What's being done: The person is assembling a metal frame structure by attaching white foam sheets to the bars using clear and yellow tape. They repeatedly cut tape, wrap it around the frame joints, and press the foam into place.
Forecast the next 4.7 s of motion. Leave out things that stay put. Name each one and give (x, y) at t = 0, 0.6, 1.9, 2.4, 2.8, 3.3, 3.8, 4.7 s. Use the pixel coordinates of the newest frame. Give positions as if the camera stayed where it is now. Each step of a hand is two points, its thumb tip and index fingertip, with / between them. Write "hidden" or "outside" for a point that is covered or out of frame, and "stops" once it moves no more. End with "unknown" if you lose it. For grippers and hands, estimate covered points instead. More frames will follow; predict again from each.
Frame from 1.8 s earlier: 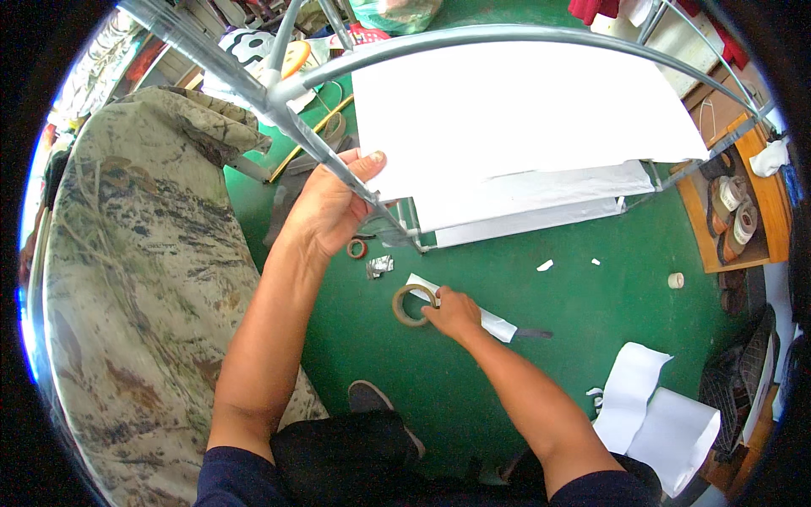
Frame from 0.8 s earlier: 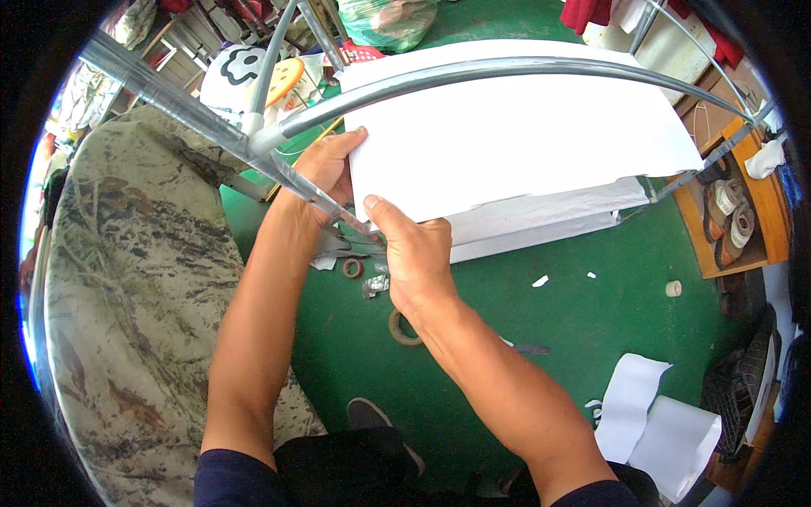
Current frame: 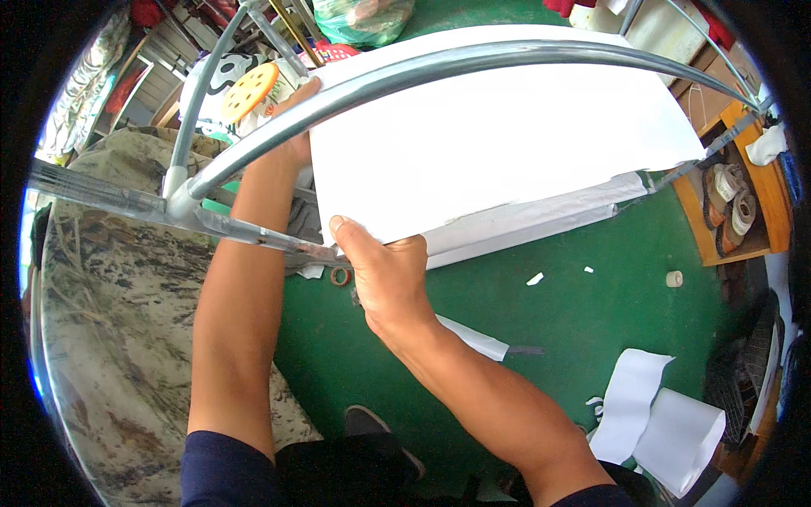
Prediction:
large white foam sheet: (488, 129) (496, 124) (487, 106) (490, 100) stops
yellow roll of packing tape: (388, 349) (388, 349) (400, 330) (412, 331) (465, 374) (479, 401) (470, 380) (455, 358)
short scrap of clear tape: hidden hidden (349, 264) (349, 264) (334, 256) (320, 267) (364, 324) (380, 333)
left hand: (315, 82)/(332, 87) (339, 170)/(355, 172) (337, 179)/(347, 179) (308, 243)/(316, 225) (326, 226)/(335, 219) (315, 247)/(318, 242) (353, 312)/(353, 305) (444, 395)/(453, 330)
right hand: (336, 223)/(340, 210) (342, 219)/(348, 201) (423, 344)/(414, 330) (431, 353)/(436, 335) (482, 398)/(485, 384) (499, 419)/(499, 406) (484, 403)/(488, 389) (486, 369)/(474, 358)

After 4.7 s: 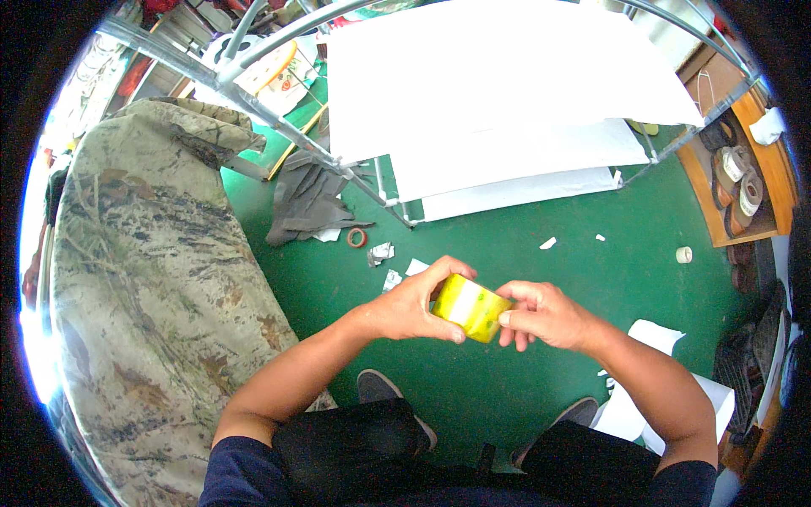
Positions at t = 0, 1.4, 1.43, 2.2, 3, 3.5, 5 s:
yellow roll of packing tape: (471, 308) (472, 307) (473, 305) (468, 332) (459, 346) (458, 351) (491, 275)
left hand: (461, 343)/(470, 280) (457, 329)/(472, 275) (457, 326)/(472, 274) (439, 289)/(486, 290) (436, 283)/(486, 313) (443, 289)/(487, 321) (489, 320)/(497, 268)
right hand: (503, 317)/(490, 309) (497, 302)/(491, 309) (498, 301)/(494, 305) (509, 320)/(507, 308) (510, 342)/(509, 330) (508, 339)/(521, 338) (507, 297)/(513, 255)

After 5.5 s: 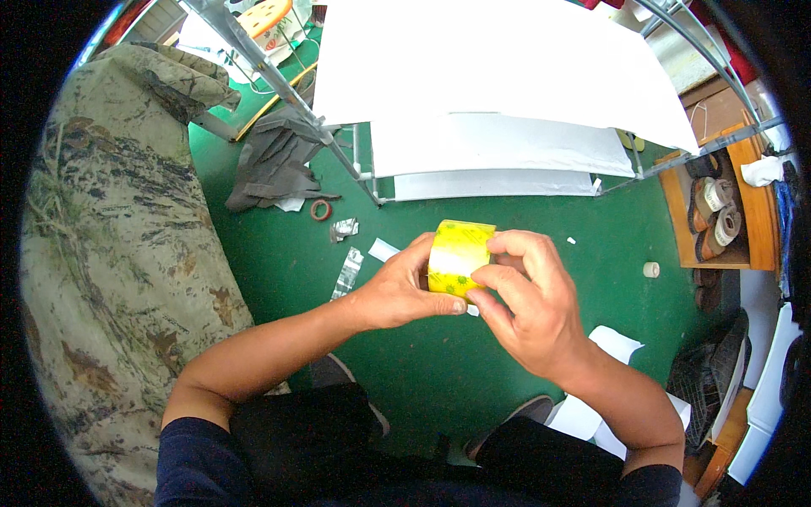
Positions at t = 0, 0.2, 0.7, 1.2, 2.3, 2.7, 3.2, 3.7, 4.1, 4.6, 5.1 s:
yellow roll of packing tape: (460, 259) (460, 254) (464, 243) (462, 246) (464, 242) (464, 240) (459, 236) (464, 244) (458, 248) (462, 248) (462, 256)
left hand: (464, 309)/(468, 244) (464, 302)/(462, 241) (446, 260)/(429, 210) (453, 283)/(437, 208) (465, 285)/(438, 209) (464, 281)/(436, 209) (458, 272)/(429, 209) (462, 277)/(436, 214) (455, 268)/(432, 221) (457, 265)/(438, 223) (454, 252)/(444, 237)
right hand: (480, 296)/(487, 275) (487, 291)/(491, 267) (501, 273)/(510, 262) (502, 258)/(494, 250) (510, 250)/(498, 248) (511, 249)/(499, 245) (509, 250)/(509, 236) (513, 258)/(527, 266) (508, 266)/(517, 258) (504, 266)/(512, 264) (496, 291)/(504, 285)

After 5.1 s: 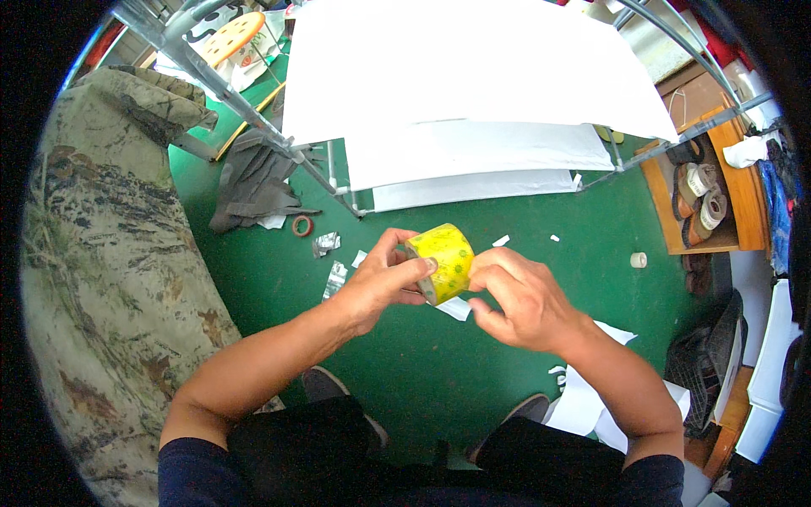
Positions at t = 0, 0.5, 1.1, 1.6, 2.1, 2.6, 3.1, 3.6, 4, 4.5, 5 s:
yellow roll of packing tape: (441, 264) (454, 281) (448, 320) (446, 291) (489, 305) (581, 306) (668, 274) (707, 223) (709, 209) (704, 177) (686, 167)
left hand: (432, 260)/(423, 245) (452, 304)/(443, 244) (450, 304)/(446, 288) (420, 248)/(416, 255) (410, 221)/(404, 239) (381, 171)/(382, 200) (312, 189)/(320, 226) (275, 161)/(282, 185) (275, 169)/(282, 187) (293, 163)/(306, 182) (292, 159)/(305, 177)
right hand: (477, 297)/(484, 290) (479, 278)/(489, 275) (463, 299)/(472, 294) (453, 342)/(469, 308) (498, 338)/(517, 312) (598, 349)/(614, 316) (683, 297)/(679, 266) (711, 237)/(714, 219) (707, 200)/(714, 207) (704, 169)/(710, 170) (684, 156)/(692, 160)

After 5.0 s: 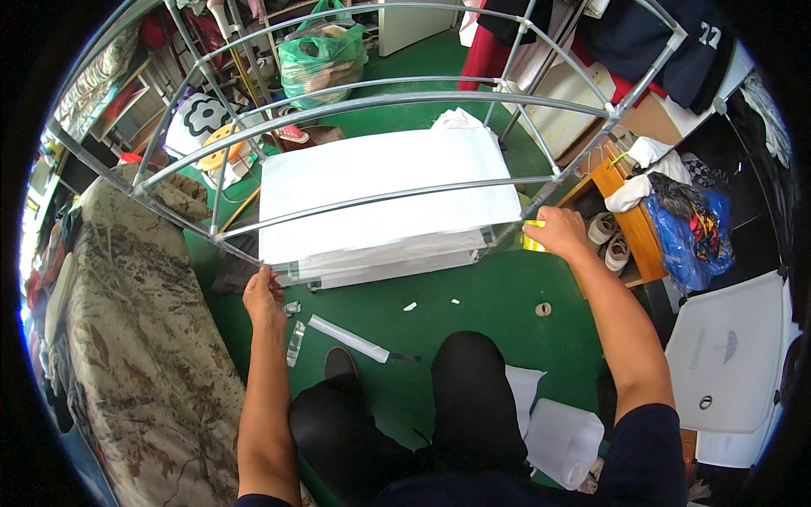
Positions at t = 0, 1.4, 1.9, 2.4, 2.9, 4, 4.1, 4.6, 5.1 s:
yellow roll of packing tape: (533, 236) (521, 239) (521, 263) (514, 280) (429, 310) (406, 336) stops
thin metal knife blade: (404, 357) (404, 357) (404, 357) (404, 357) (404, 357) (404, 357) (411, 358) (414, 337) (400, 333)
left hand: (264, 265)/(271, 275) (267, 262)/(277, 273) (269, 307)/(273, 308) (239, 329)/(243, 332) (138, 348)/(155, 331) (369, 399)/(347, 395) (369, 401)/(348, 396) (386, 390)/(368, 392) (407, 396)/(387, 395)
right hand: (527, 229)/(544, 227) (524, 221)/(544, 226) (534, 252)/(550, 254) (522, 283)/(535, 277) (441, 316)/(443, 310) (420, 361)/(419, 357) (426, 360)/(423, 356) (420, 351)/(427, 355) (406, 346)/(408, 353)

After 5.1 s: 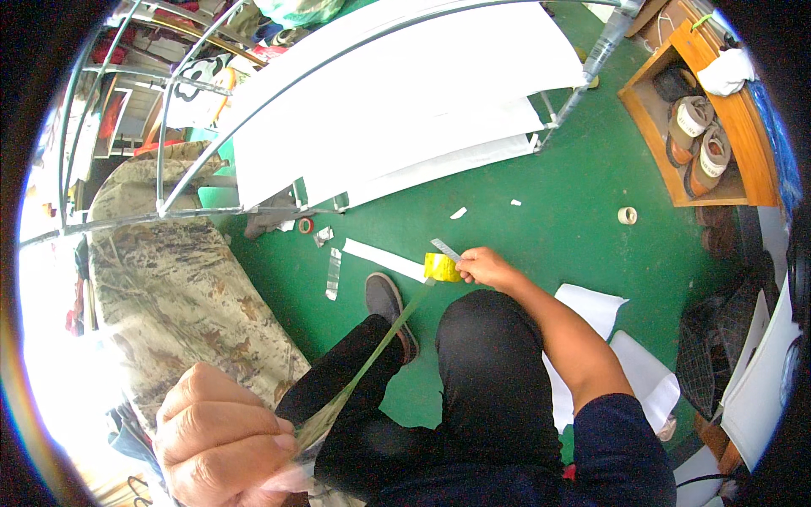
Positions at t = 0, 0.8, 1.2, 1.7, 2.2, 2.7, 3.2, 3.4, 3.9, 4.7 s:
yellow roll of packing tape: (442, 267) (427, 269) (426, 269) (424, 272) (435, 269) (437, 264) (474, 251) (485, 252) (538, 243) hidden
long strip of clear tape: hidden hidden hidden hidden (320, 350) (267, 325) (298, 278) (299, 268) (294, 265) (197, 279)
thin metal knife blade: (446, 250) (430, 254) (432, 250) (416, 257) (463, 252) stops
left hand: (306, 458)/(283, 448) (306, 472)/(278, 445) (270, 443)/(251, 421) (272, 441)/(248, 424) (249, 441)/(237, 420) (163, 415)/(158, 392) (121, 309)/(125, 302) (121, 301)/(126, 295) (118, 288)/(127, 297) (40, 329)/(58, 315)
right hand: (457, 265)/(459, 273) (443, 268)/(444, 275) (441, 268)/(444, 276) (430, 273)/(437, 279) (469, 266)/(475, 256) (435, 265)/(428, 253) (471, 243)/(463, 241) (483, 241)/(475, 237) (535, 245)/(533, 237) (465, 241)/(449, 209)

